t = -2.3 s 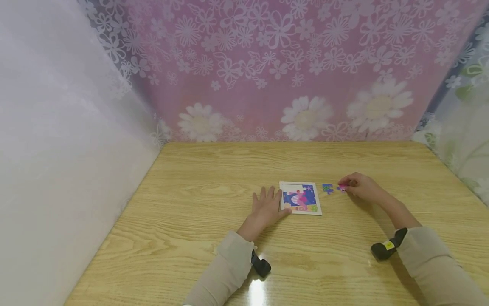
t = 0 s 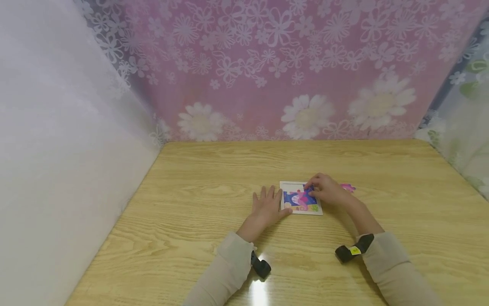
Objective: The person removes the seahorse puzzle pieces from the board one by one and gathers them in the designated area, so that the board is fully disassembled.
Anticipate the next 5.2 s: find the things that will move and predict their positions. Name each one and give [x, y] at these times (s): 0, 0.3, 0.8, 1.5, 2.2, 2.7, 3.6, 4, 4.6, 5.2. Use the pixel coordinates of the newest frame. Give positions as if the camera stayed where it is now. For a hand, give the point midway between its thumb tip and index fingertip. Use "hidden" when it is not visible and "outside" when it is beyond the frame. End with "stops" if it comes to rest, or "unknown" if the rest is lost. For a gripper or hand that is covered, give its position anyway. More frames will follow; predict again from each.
dark blue corner puzzle piece: [309, 188] [309, 188] [310, 188] [309, 186] [310, 185] [318, 184] [353, 183] [364, 185] [370, 188] [367, 189]
right hand: [311, 192] [311, 192] [312, 190] [313, 184] [315, 182] [323, 180] [357, 179] [368, 180] stops

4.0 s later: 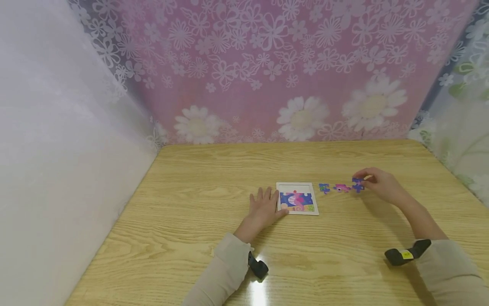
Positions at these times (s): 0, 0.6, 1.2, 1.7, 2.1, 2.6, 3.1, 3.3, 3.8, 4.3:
right hand: [362, 180] [366, 183] [363, 183] [362, 185] [362, 185] [363, 185] [362, 185] [362, 183] [346, 180] [320, 182]

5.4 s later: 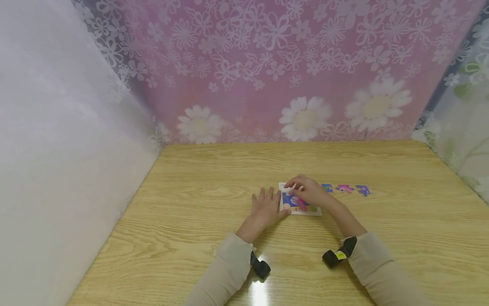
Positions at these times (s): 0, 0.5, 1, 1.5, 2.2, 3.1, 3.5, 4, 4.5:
blue edge puzzle piece with fin: [288, 199] [288, 199] [287, 198] [288, 198] [287, 197] [288, 196] [290, 193] [301, 191] [316, 191]
right hand: [294, 190] [293, 194] [293, 195] [293, 195] [292, 194] [292, 191] [295, 188] [304, 186] [320, 188]

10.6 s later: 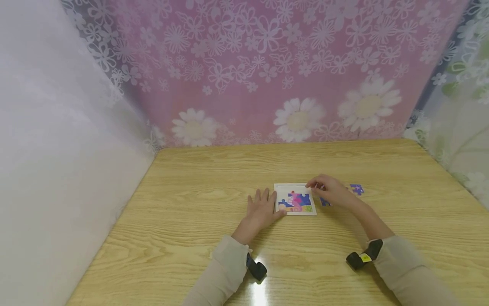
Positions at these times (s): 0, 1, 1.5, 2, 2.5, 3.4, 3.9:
right hand: [314, 188] [298, 191] stops

